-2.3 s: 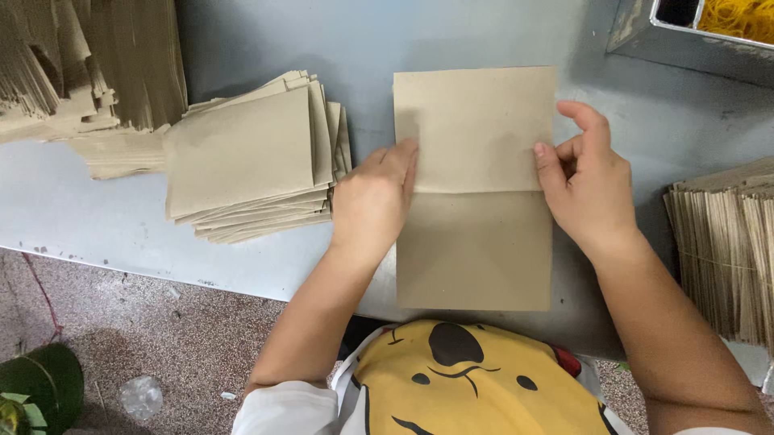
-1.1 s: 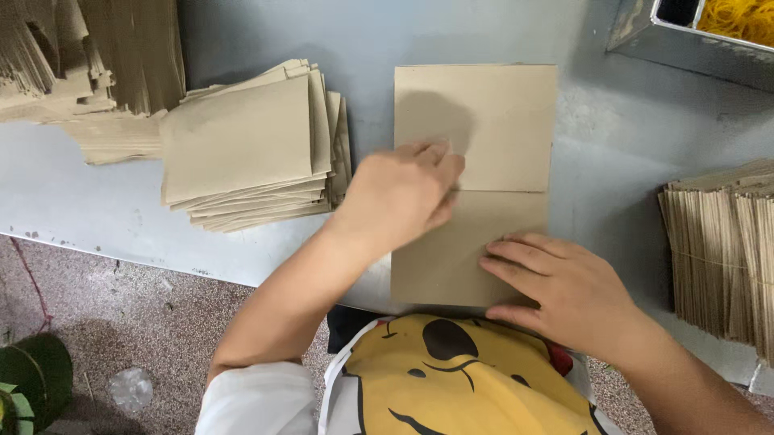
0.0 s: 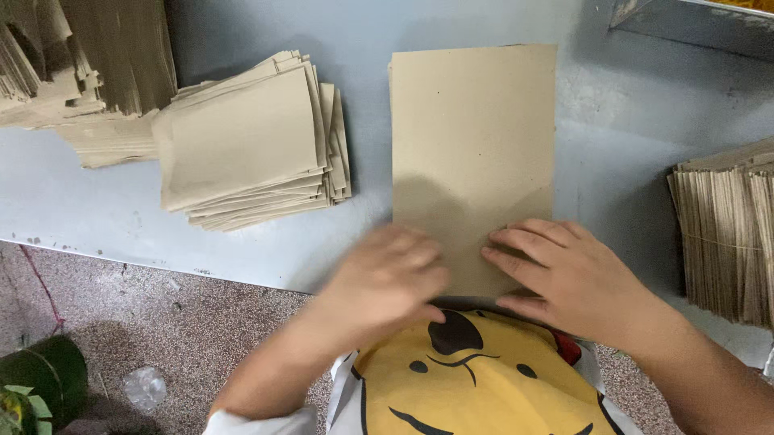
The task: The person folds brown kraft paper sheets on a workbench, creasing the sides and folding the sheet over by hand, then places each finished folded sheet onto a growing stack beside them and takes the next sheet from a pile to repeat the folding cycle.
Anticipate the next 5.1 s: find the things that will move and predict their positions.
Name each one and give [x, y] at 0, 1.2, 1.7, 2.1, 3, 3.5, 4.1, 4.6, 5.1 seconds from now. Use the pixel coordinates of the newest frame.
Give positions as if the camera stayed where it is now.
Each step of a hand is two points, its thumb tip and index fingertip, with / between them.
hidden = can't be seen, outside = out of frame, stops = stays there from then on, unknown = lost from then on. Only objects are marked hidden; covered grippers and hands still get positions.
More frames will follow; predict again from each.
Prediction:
brown kraft paper sheet: [473, 172] [478, 118] [472, 116] [472, 117] [448, 127] [240, 131] stops
brown kraft paper sheet: hidden [473, 237] [473, 237] [473, 237] [473, 237] [470, 172] [475, 112] stops
left hand: [426, 313]/[428, 279] [409, 154]/[380, 103] [424, 165]/[406, 131] [405, 185]/[384, 165] [352, 152]/[369, 122] [390, 295]/[409, 217] [426, 118]/[421, 90] [436, 176]/[407, 107] [453, 180]/[459, 148]
right hand: [504, 305]/[489, 254] [543, 154]/[574, 101] [530, 151]/[556, 92] [539, 237]/[554, 180] [504, 295]/[494, 266] [529, 267]/[511, 244] [526, 101]/[563, 44] [475, 231]/[478, 175] [490, 308]/[483, 273]

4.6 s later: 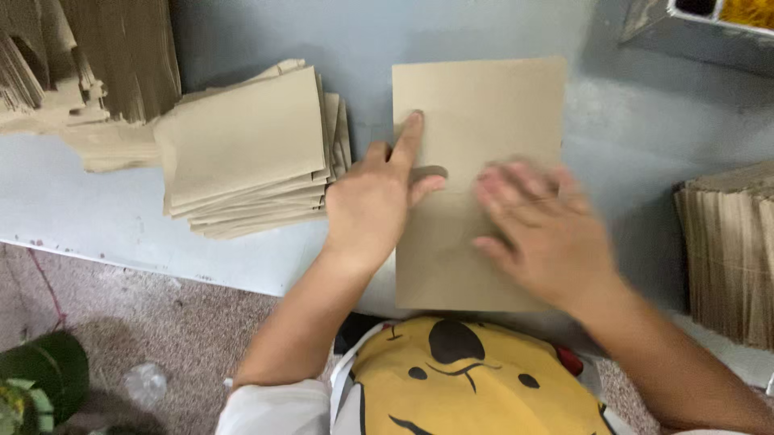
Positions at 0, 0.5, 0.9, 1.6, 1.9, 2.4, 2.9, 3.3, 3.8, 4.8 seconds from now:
brown kraft paper sheet: [479, 126] [479, 124] [192, 88] [239, 145] stops
brown kraft paper sheet: [457, 251] [457, 251] [457, 251] [457, 251] [457, 251] [479, 186] [477, 181] [477, 187] [479, 118] [479, 125]
left hand: [439, 185]/[412, 115] [456, 191]/[463, 159] [216, 172]/[218, 142] [431, 319]/[441, 288] [428, 315]/[442, 278] [425, 324]/[429, 314] [423, 321]/[425, 309] [407, 277]/[428, 258] [424, 113]/[420, 87] [453, 197]/[461, 163]
right hand: [477, 241]/[482, 185] [490, 319]/[484, 283] [499, 318]/[489, 281] [507, 325]/[501, 289] [507, 317]/[496, 287] [510, 321]/[498, 289] [516, 316]/[499, 281] [516, 328]/[487, 278] [533, 126]/[580, 64] [498, 322]/[492, 278]

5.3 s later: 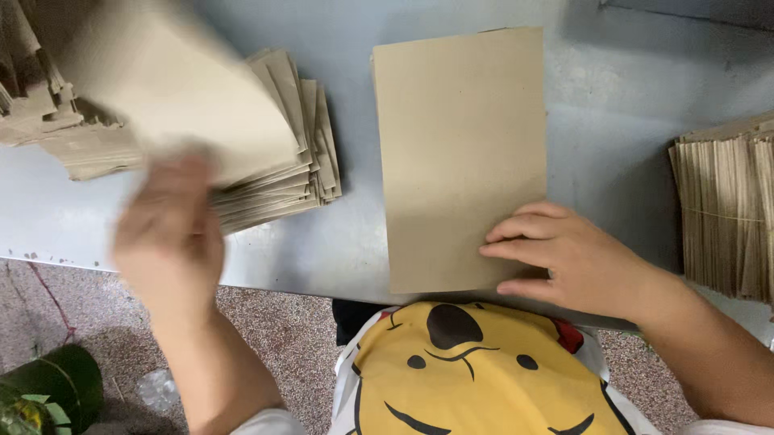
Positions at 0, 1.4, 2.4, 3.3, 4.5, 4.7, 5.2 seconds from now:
brown kraft paper sheet: [187, 91] [220, 131] [220, 131] hidden hidden hidden hidden
brown kraft paper sheet: [462, 163] [461, 104] [450, 117] [209, 133] stops
brown kraft paper sheet: hidden [465, 224] [465, 224] [460, 159] [474, 136] [462, 103] [461, 104]
left hand: [195, 194]/[206, 157] [427, 160]/[394, 98] [381, 155]/[399, 117] [432, 287]/[436, 266] [399, 155]/[387, 122] [396, 131]/[366, 59] [428, 171]/[397, 99]
right hand: [505, 288]/[488, 250] [525, 95]/[559, 32] [496, 296]/[488, 254] [497, 292]/[495, 267] [530, 173]/[539, 133] [522, 116]/[592, 43] [439, 230]/[445, 156]

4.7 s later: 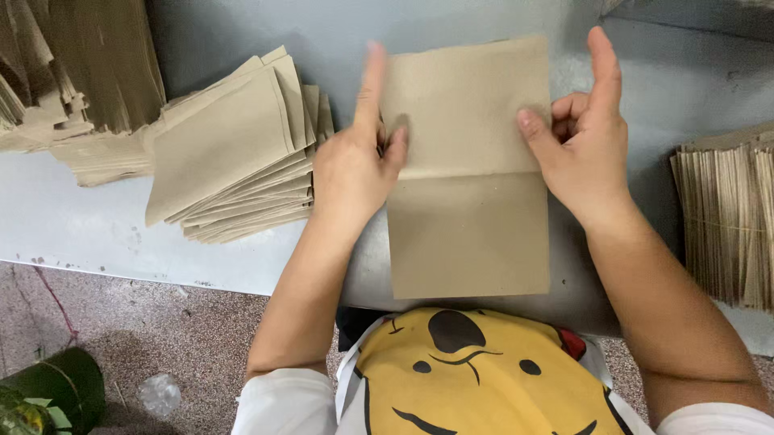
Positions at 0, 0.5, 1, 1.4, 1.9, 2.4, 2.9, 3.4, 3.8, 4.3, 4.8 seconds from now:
brown kraft paper sheet: [464, 111] [463, 112] [462, 113] [384, 129] [220, 133] [220, 133] [220, 133] [220, 133] hidden hidden hidden
brown kraft paper sheet: [468, 236] [468, 236] [468, 236] [466, 202] [468, 171] [465, 109] [467, 111] [465, 108] [200, 89] [222, 117] [222, 117]
brown kraft paper sheet: hidden hidden hidden hidden [465, 246] [465, 246] [465, 246] [465, 246] [465, 246] [467, 165] [465, 117]
left hand: [399, 138]/[369, 68] [430, 178]/[400, 107] [435, 195]/[449, 154] [281, 162]/[287, 131] [399, 276]/[385, 193] [416, 140]/[397, 96] [430, 173]/[411, 108] [442, 180]/[464, 143] [193, 170]/[204, 146] [421, 304]/[434, 248] [415, 150]/[392, 90]
right hand: [524, 123]/[593, 53] [442, 236]/[448, 163] [511, 304]/[504, 255] [525, 295]/[506, 272] [554, 179]/[558, 167] [526, 131]/[563, 58] [443, 237]/[442, 157] [492, 306]/[493, 263] [495, 301]/[489, 270] [505, 285]/[508, 270] [518, 131]/[589, 53]

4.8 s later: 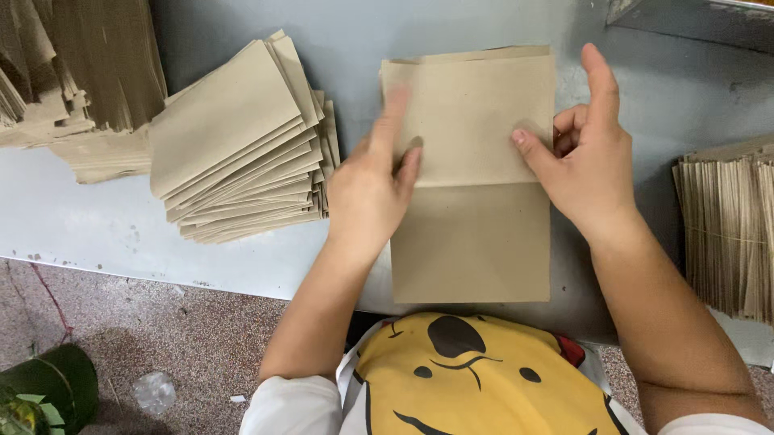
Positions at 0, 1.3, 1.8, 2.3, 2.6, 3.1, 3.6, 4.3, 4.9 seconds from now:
brown kraft paper sheet: [468, 122] [465, 110] [464, 117] [213, 108] [215, 103] [215, 103] [215, 103] hidden hidden
brown kraft paper sheet: [470, 242] [470, 242] [470, 237] [470, 173] [465, 174] [467, 118] [466, 120] [231, 81] [242, 71]
brown kraft paper sheet: hidden hidden hidden hidden [471, 248] [471, 248] [471, 248] [465, 178] [467, 119]
left hand: [416, 153]/[396, 93] [432, 177]/[455, 146] [437, 177]/[459, 145] [187, 179]/[198, 140] [363, 283]/[315, 145] [447, 187]/[458, 149] [410, 212]/[397, 150] [198, 147]/[210, 124] [460, 195]/[468, 156]
right hand: [520, 137]/[592, 61] [498, 300]/[494, 270] [495, 303]/[498, 288] [503, 299]/[508, 288] [520, 173]/[526, 166] [508, 66]/[509, 49] [515, 236]/[541, 150] [505, 295]/[497, 276] [501, 62]/[500, 63]

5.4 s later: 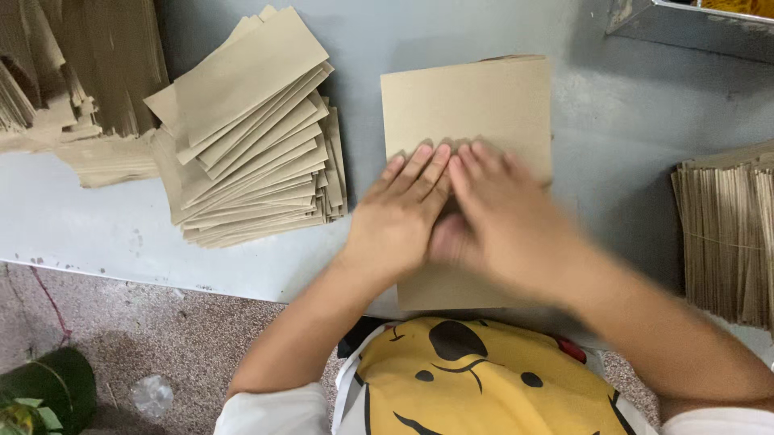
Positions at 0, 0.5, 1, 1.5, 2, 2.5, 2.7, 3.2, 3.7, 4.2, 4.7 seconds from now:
brown kraft paper sheet: [467, 123] [470, 131] [200, 53] [228, 87] [228, 87] [228, 87] [228, 87] [228, 87] [228, 87] hidden hidden
brown kraft paper sheet: [441, 288] [441, 288] [441, 288] [466, 180] [463, 180] [470, 131] [465, 129] [462, 122] [463, 122] [257, 45] [248, 53]
left hand: [454, 219]/[451, 162] [403, 189]/[420, 158] [175, 139]/[181, 98] [435, 325]/[440, 288] [414, 297]/[431, 279] [409, 176]/[368, 120] [413, 156]/[398, 121] [431, 190]/[400, 142] [435, 196]/[436, 161] [198, 79]/[192, 37] [214, 84]/[198, 46]
right hand: [434, 236]/[459, 150] [512, 284]/[537, 235] [494, 308]/[482, 274] [499, 318]/[486, 285] [515, 315]/[481, 275] [533, 171]/[549, 153] [530, 157]/[558, 98] [445, 256]/[450, 179] [501, 319]/[500, 268] [511, 309]/[498, 270] [513, 315]/[491, 270]

